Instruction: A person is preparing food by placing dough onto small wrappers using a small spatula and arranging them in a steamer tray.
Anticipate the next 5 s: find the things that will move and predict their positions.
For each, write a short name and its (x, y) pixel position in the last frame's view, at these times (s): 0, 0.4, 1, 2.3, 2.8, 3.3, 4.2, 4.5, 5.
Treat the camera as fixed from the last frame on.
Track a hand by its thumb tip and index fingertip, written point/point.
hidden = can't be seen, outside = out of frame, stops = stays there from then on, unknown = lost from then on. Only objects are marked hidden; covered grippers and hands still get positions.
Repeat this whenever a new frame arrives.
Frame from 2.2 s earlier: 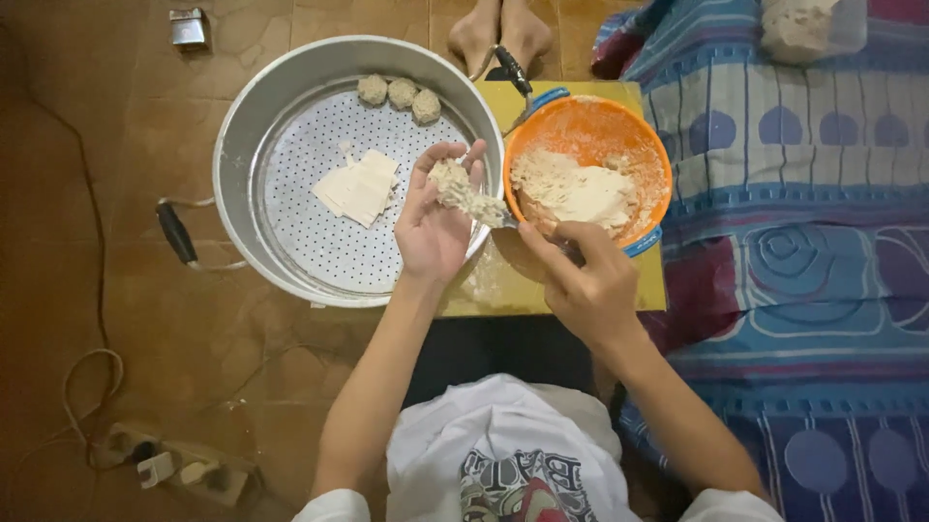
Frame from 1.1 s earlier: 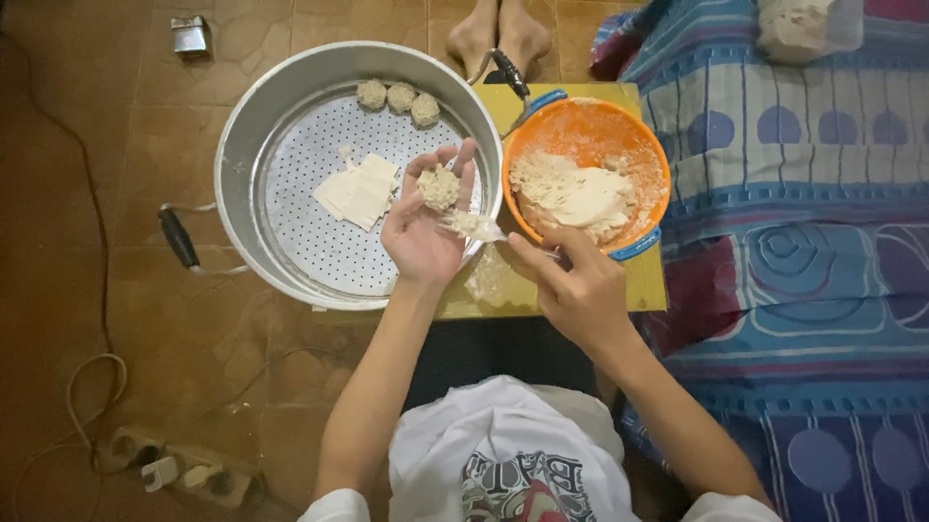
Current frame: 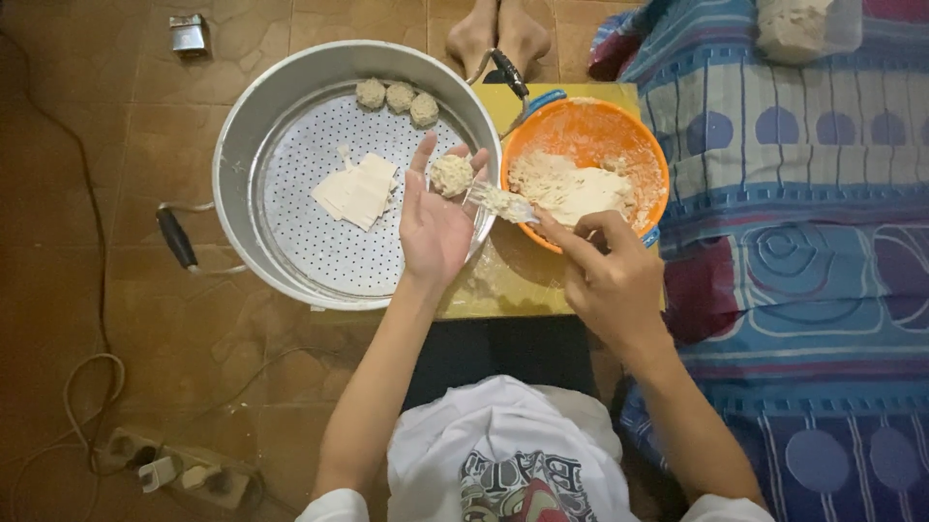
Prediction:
dough-coated metal fork: (524, 213) (514, 213) (525, 192) (630, 206) (614, 213) (618, 214) (625, 207) (623, 204) (617, 203)
round filled dumpling: (451, 175) (454, 180) (464, 188) (437, 164) (472, 144) (461, 136) (455, 128) stops
left hand: (407, 169)/(434, 143) (415, 170)/(446, 148) (418, 172)/(464, 154) (440, 186)/(442, 150) (468, 143)/(476, 121) (464, 156)/(442, 118) (422, 157)/(421, 128) (375, 204)/(360, 183) (378, 219)/(361, 191)
right hand: (576, 241)/(538, 217) (568, 230)/(528, 216) (589, 203)/(542, 190) (659, 216)/(634, 206) (641, 242)/(630, 218) (645, 243)/(633, 218) (651, 238)/(639, 216) (654, 238)/(640, 212) (646, 223)/(629, 212)

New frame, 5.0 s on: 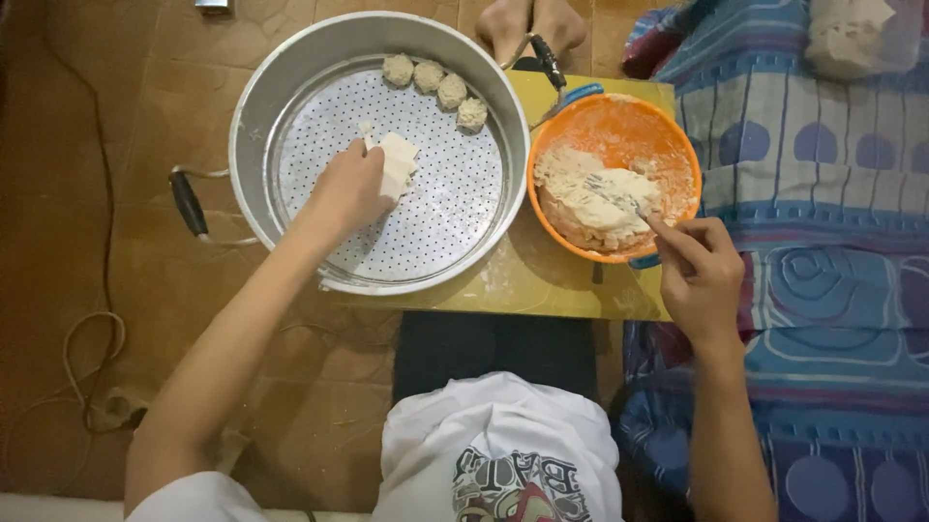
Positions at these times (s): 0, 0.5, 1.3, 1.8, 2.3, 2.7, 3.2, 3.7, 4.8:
dough-coated metal fork: (636, 207) (650, 187) (650, 167) (646, 173) (629, 170) (625, 174) (621, 158) (534, 214) (553, 217)
square dumpling wrapper: hidden (386, 180) (387, 143) (473, 162) (460, 183) (482, 191) (491, 197) stops
left hand: (389, 202)/(374, 172) (388, 197)/(381, 174) (372, 145)/(379, 130) (459, 170)/(458, 142) (464, 186)/(448, 146) (477, 185)/(478, 152) (482, 183)/(492, 160) (476, 181)/(499, 160) (499, 191)/(499, 151)
right hand: (663, 230)/(647, 217) (679, 207)/(659, 199) (683, 177)/(679, 165) (675, 174)/(665, 170) (659, 161)/(662, 184) (653, 175)/(641, 177) (644, 166)/(636, 158) (582, 244)/(547, 222) (605, 240)/(575, 234)

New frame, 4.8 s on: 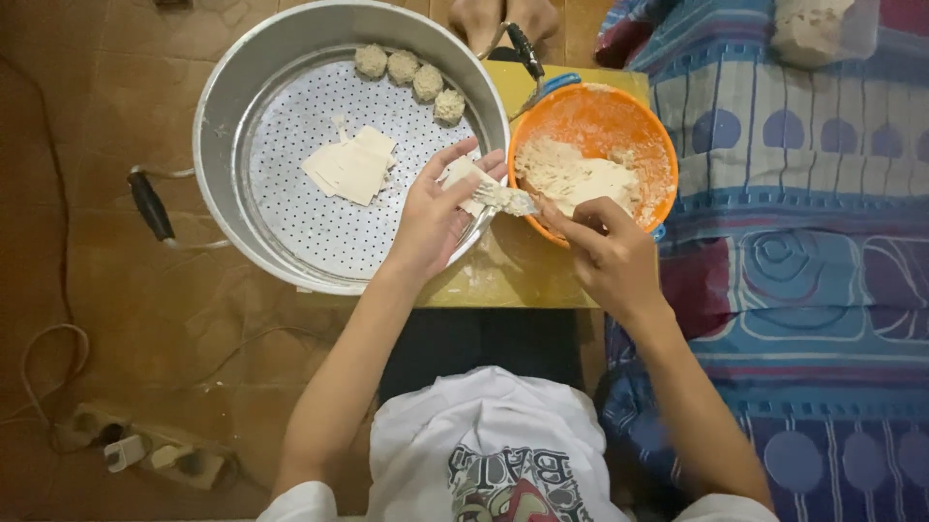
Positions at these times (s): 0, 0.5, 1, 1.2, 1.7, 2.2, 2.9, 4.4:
dough-coated metal fork: (528, 206) (549, 206) (604, 180) (623, 167) (607, 150) (602, 153) (599, 133) (540, 206)
square dumpling wrapper: (469, 184) (457, 181) (450, 175) (446, 176) (465, 191) (463, 190) (463, 185) (456, 173)
left hand: (473, 180)/(471, 139) (457, 171)/(450, 127) (445, 169)/(456, 141) (450, 168)/(463, 147) (456, 185)/(461, 155) (454, 185)/(460, 156) (451, 184)/(461, 149) (447, 170)/(453, 142)
right hand: (580, 228)/(551, 223) (588, 233)/(561, 216) (623, 200)/(601, 184) (648, 177)/(640, 176) (629, 147)/(637, 140) (622, 153)/(612, 159) (625, 148)/(613, 138) (584, 241)/(553, 214)

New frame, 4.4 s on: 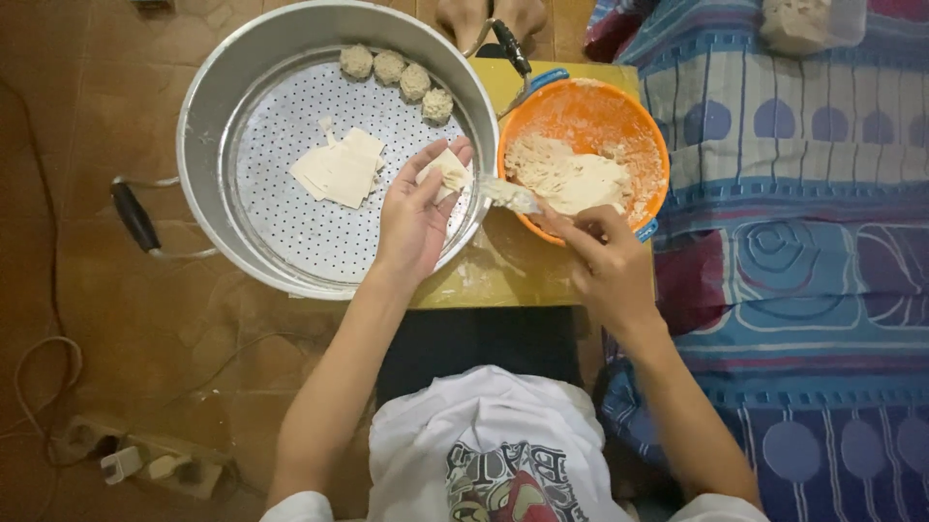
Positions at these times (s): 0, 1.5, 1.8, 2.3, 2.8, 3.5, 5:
dough-coated metal fork: (531, 204) (507, 197) (516, 204) (511, 205) (503, 211) (620, 152) (585, 157)
right hand: (577, 239)/(544, 213) (555, 227)/(522, 206) (561, 235)/(529, 214) (558, 242)/(524, 216) (551, 244)/(516, 217) (651, 149)/(639, 153) (604, 164)/(601, 153)

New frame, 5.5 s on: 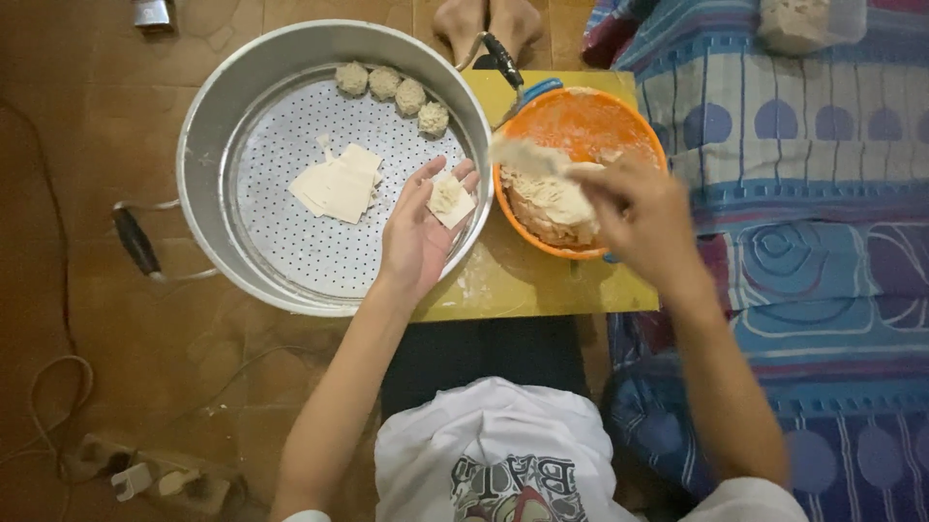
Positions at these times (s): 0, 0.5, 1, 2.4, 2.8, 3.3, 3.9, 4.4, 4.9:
dough-coated metal fork: (557, 167) (498, 217) (529, 217) (518, 212) (510, 217) (526, 204) (512, 213) (515, 213) (594, 159)
square dumpling wrapper: (450, 200) (445, 193) (435, 188) (443, 192) (445, 194) (457, 194) (450, 191) (448, 192) (443, 196)
left hand: (426, 181)/(441, 157) (446, 193)/(440, 155) (437, 188)/(427, 147) (445, 193)/(427, 138) (441, 191)/(446, 149) (443, 194)/(448, 167) (437, 186)/(431, 150) (437, 185)/(431, 146) (425, 187)/(440, 166)
right hand: (586, 186)/(573, 177) (547, 248)/(511, 230) (575, 246)/(542, 226) (570, 237)/(534, 219) (564, 242)/(530, 224) (582, 223)/(543, 210) (560, 234)/(528, 224) (560, 237)/(536, 231) (614, 156)/(616, 178)

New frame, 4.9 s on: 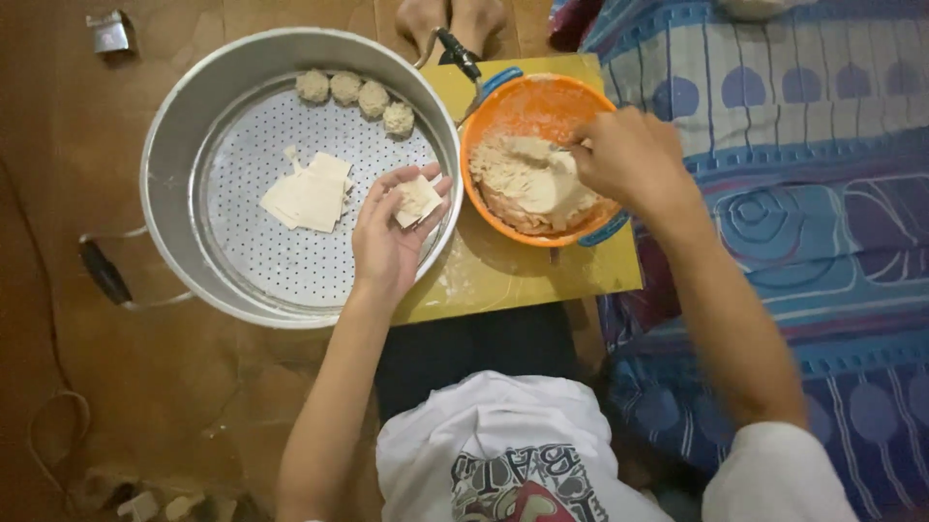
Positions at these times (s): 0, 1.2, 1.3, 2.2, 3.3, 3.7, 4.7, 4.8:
dough-coated metal fork: (565, 146) (538, 131) (539, 122) (467, 214) (460, 217) (459, 219) (484, 204) (483, 206)
square dumpling wrapper: (415, 200) (417, 197) (418, 195) (406, 193) (401, 193) (396, 190) (423, 200) (421, 200)
left hand: (395, 193)/(409, 170) (398, 190)/(399, 150) (397, 190)/(398, 149) (388, 187)/(388, 155) (380, 185)/(389, 158) (377, 184)/(377, 154) (418, 193)/(399, 175) (416, 190)/(397, 171)
right hand: (584, 142)/(588, 164) (565, 136)/(553, 130) (564, 136)/(555, 123) (514, 249)/(481, 223) (503, 252)/(469, 228) (504, 257)/(470, 231) (547, 218)/(507, 207) (546, 225)/(501, 212)

